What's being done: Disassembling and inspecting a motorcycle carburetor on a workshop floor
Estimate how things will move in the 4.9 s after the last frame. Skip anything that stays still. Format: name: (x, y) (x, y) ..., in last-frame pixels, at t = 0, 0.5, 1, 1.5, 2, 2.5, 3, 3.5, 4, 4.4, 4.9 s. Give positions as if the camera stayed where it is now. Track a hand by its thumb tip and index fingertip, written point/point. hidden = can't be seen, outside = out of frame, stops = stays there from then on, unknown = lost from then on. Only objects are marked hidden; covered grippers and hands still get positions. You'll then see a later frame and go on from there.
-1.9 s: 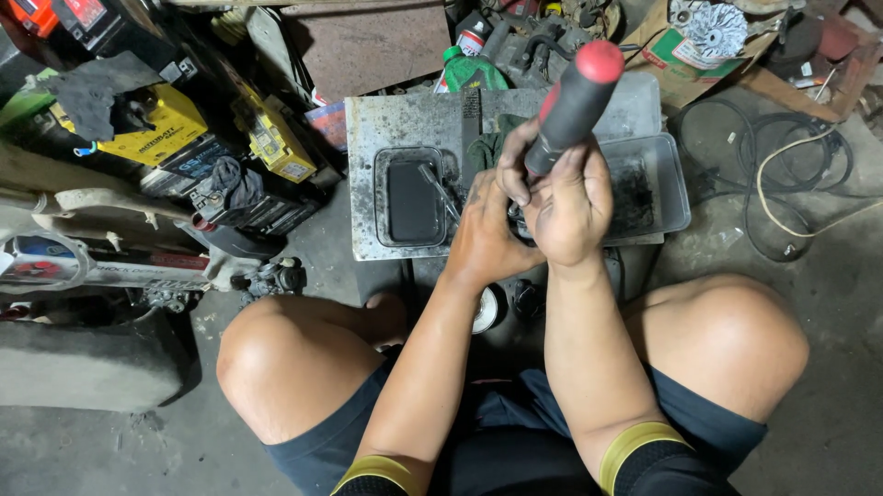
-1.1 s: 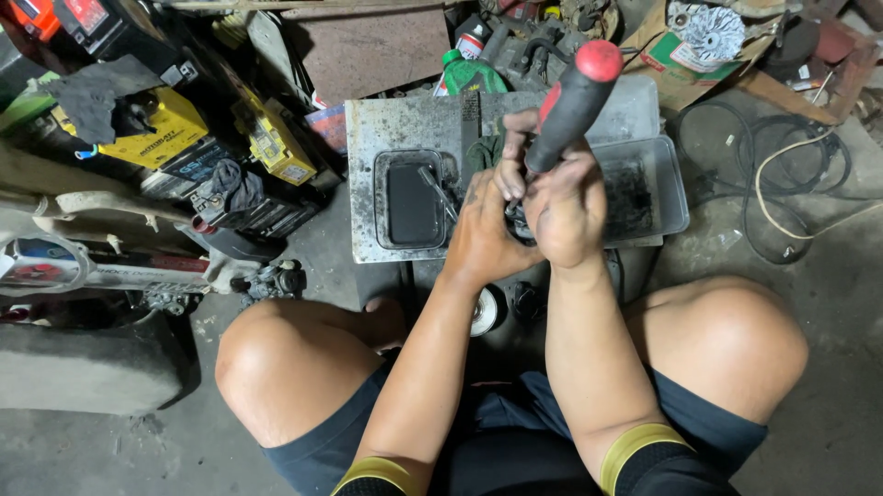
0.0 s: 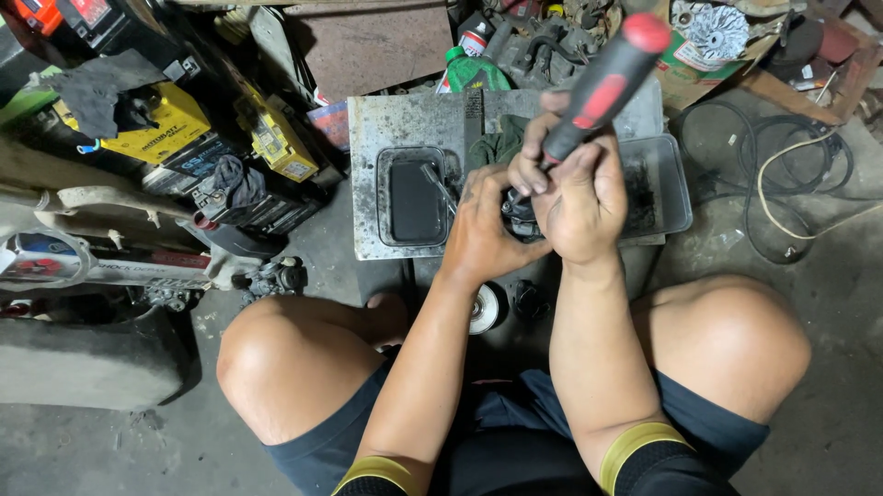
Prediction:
red and black screwdriver: (590, 107) (530, 154) (505, 167) (506, 174) (565, 136) (515, 121) (509, 141) (505, 155) (520, 151) hidden hidden
metal carburetor body: (519, 215) (509, 208) (504, 213) (505, 215) (504, 206) (419, 173) (417, 174) (434, 175) (471, 187) (482, 195) (481, 192)
round black carburetor cap: hidden (514, 188) (509, 186) (504, 183) (499, 180) (399, 150) (397, 150) (415, 150) (457, 155) (477, 154) (485, 141)
left hand: (555, 240)/(520, 182) (540, 221)/(505, 168) (534, 227)/(497, 167) (540, 232)/(503, 173) (525, 230)/(491, 156) (456, 174)/(370, 138) (456, 173)/(368, 140) (470, 181)/(392, 138) (502, 195)/(436, 140) (512, 197)/(454, 140) (513, 202)/(444, 141)
right hand: (581, 145)/(549, 99) (506, 200)/(527, 165) (509, 203)/(521, 178) (513, 203)/(521, 182) (527, 173)/(541, 158) (503, 173)/(508, 153) (448, 201)/(450, 186) (502, 198)/(523, 167) (514, 182)/(532, 161) (500, 182)/(496, 110) (478, 169)/(483, 123)

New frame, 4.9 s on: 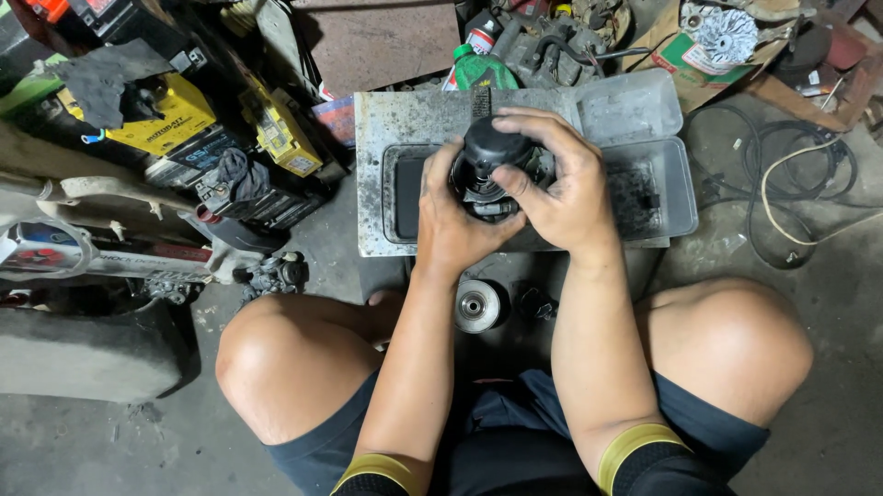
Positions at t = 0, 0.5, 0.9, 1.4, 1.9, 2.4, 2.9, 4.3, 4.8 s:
metal carburetor body: (490, 193) (494, 192) (493, 187) (455, 177) (394, 164) (393, 163) (401, 163) (393, 167) (389, 167)
round black carburetor cap: (497, 142) (502, 134) (532, 118) (560, 102) (475, 159) hidden hidden hidden hidden
long coil spring: (484, 180) (490, 173) (494, 166) (446, 152) (381, 145) (385, 144) (395, 146) hidden hidden
black diaphragm slide with needle: hidden hidden (483, 171) (444, 162) (379, 157) (379, 155) (389, 156) (380, 158) (377, 157)
left hand: (520, 204)/(455, 141) (527, 207)/(487, 165) (524, 205)/(481, 162) (488, 185)/(426, 145) (438, 166)/(337, 134) (438, 167)/(340, 131) (444, 169)/(352, 127) (439, 168)/(336, 134) (430, 167)/(329, 132)
right hand: (489, 170)/(495, 124) (515, 148)/(516, 108) (544, 157)/(548, 105) (568, 135)/(602, 70) (461, 180)/(491, 123) (425, 191)/(426, 172) (451, 187)/(450, 175) (479, 152)/(476, 141) (438, 199)/(434, 188)

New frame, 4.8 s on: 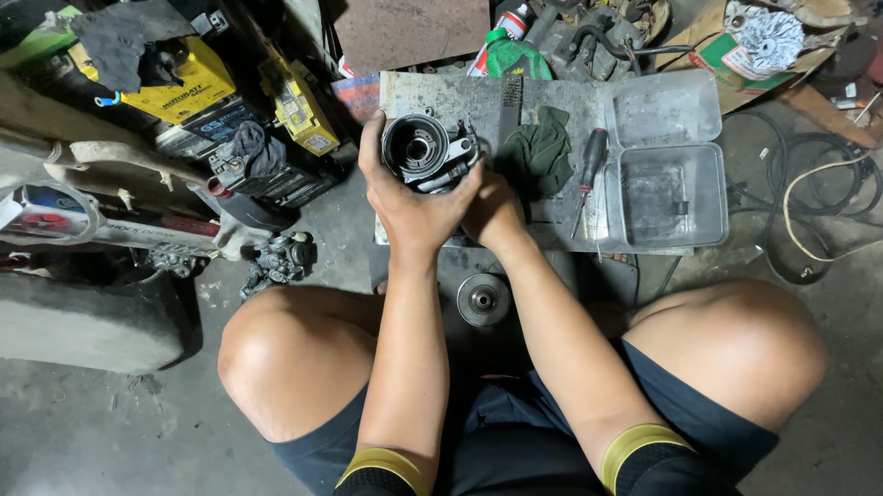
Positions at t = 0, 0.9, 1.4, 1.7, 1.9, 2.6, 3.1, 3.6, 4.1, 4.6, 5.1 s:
metal carburetor body: (428, 156) (533, 188) (559, 199) (561, 203) (562, 203) (556, 192) (564, 191) (575, 188) (555, 175) stops
black diaphragm slide with needle: (415, 145) (528, 175) (559, 186) (562, 188) (565, 188) (619, 163) (664, 169) (689, 168) (680, 148) (635, 200) (627, 205)
left hand: (469, 158)/(369, 114) (561, 207)/(508, 138) (582, 223)/(548, 149) (587, 223)/(556, 148) (589, 222)/(554, 149) (582, 220)/(529, 126) (592, 220)/(536, 137) (599, 221)/(548, 126) (584, 206)/(529, 107) (591, 207)/(536, 110) (589, 210)/(536, 115)
right hand: (462, 190)/(458, 178) (586, 139)/(603, 134) (569, 164)/(580, 156) (575, 171)/(581, 163) (582, 169)/(586, 165) (655, 142)/(659, 144) (708, 158)/(716, 153) (715, 165)/(729, 149) (714, 145)/(712, 149) (658, 194)/(664, 203) (644, 184)/(653, 206)

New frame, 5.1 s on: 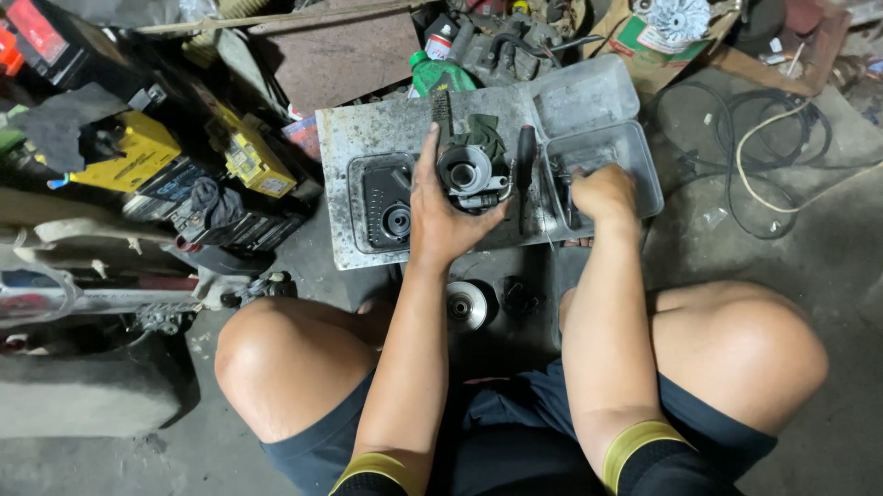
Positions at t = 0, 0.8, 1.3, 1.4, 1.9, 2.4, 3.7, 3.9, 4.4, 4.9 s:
metal carburetor body: (469, 178) (459, 180) (458, 182) (458, 181) (451, 180) (444, 176) (418, 194) stops
left hand: (508, 200)/(430, 121) (497, 203)/(417, 123) (498, 207)/(420, 126) (498, 208)/(421, 128) (490, 205)/(413, 129) (485, 199)/(397, 130) (387, 190)/(377, 102) (385, 178)/(370, 101) (399, 172)/(368, 104) (439, 184)/(363, 108)
right hand: (576, 168)/(592, 186) (546, 179)/(549, 178) (513, 141)/(534, 126) (512, 140)/(534, 129) (501, 141)/(525, 121) (520, 126)/(520, 111) (485, 147)/(472, 137) (473, 165)/(459, 152) (461, 181)/(449, 166) (456, 169)/(453, 160)

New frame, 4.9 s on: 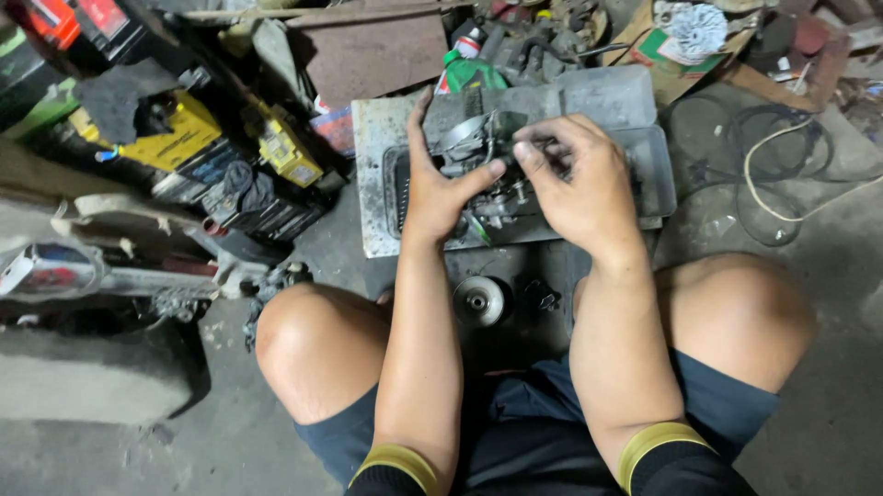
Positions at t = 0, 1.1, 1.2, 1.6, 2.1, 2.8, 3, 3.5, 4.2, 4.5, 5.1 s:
metal carburetor body: (484, 176) (501, 145) (499, 144) (466, 151) (460, 150) (468, 149) (469, 149) (478, 152) (480, 150) (488, 150) (498, 143)
left hand: (501, 166)/(429, 94) (546, 160)/(466, 72) (541, 162)/(459, 75) (505, 167)/(407, 105) (501, 164)/(405, 105) (502, 173)/(420, 100) (497, 172)/(402, 91) (513, 177)/(426, 88) (522, 182)/(417, 84) (522, 191)/(428, 88) (535, 185)/(436, 90)
right hand: (523, 150)/(519, 141) (531, 148)/(531, 147) (528, 148)/(530, 146) (512, 158)/(515, 145) (506, 155)/(507, 150) (493, 169)/(509, 164) (488, 167)/(499, 151) (501, 166)/(505, 140) (493, 152)/(505, 142) (511, 139)/(521, 131) (533, 134)/(533, 127)

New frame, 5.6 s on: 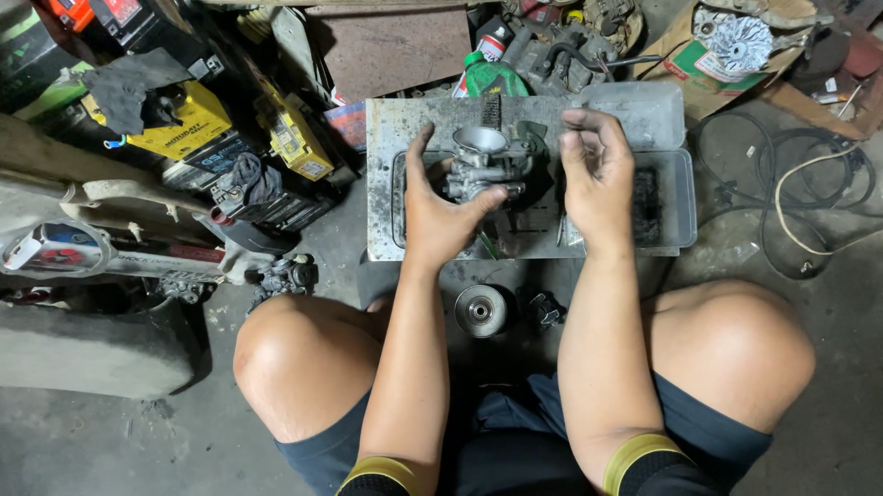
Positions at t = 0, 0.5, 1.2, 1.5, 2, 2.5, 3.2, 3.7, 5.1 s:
metal carburetor body: (484, 165) (444, 166) (409, 171) (410, 173) (413, 175) (408, 181) (410, 190) (421, 192) (424, 200)
green-handled toothbrush: (486, 240) (480, 226) (473, 212) (474, 210) (478, 208) (483, 196) (521, 163) (488, 181) (493, 181)
left hand: (505, 190)/(421, 122) (411, 163)/(387, 140) (345, 155)/(378, 133) (347, 155)/(383, 132) (347, 151)/(391, 133) (339, 157)/(396, 135) (346, 170)/(420, 154) (349, 160)/(412, 146) (367, 171)/(440, 164)
right hand: (564, 133)/(565, 118) (499, 227)/(506, 217) (483, 223)/(492, 216) (483, 216)/(491, 211) (486, 219)/(496, 208) (503, 212)/(500, 194) (521, 150)/(526, 167) (497, 173)/(512, 176) (509, 169)/(521, 174)

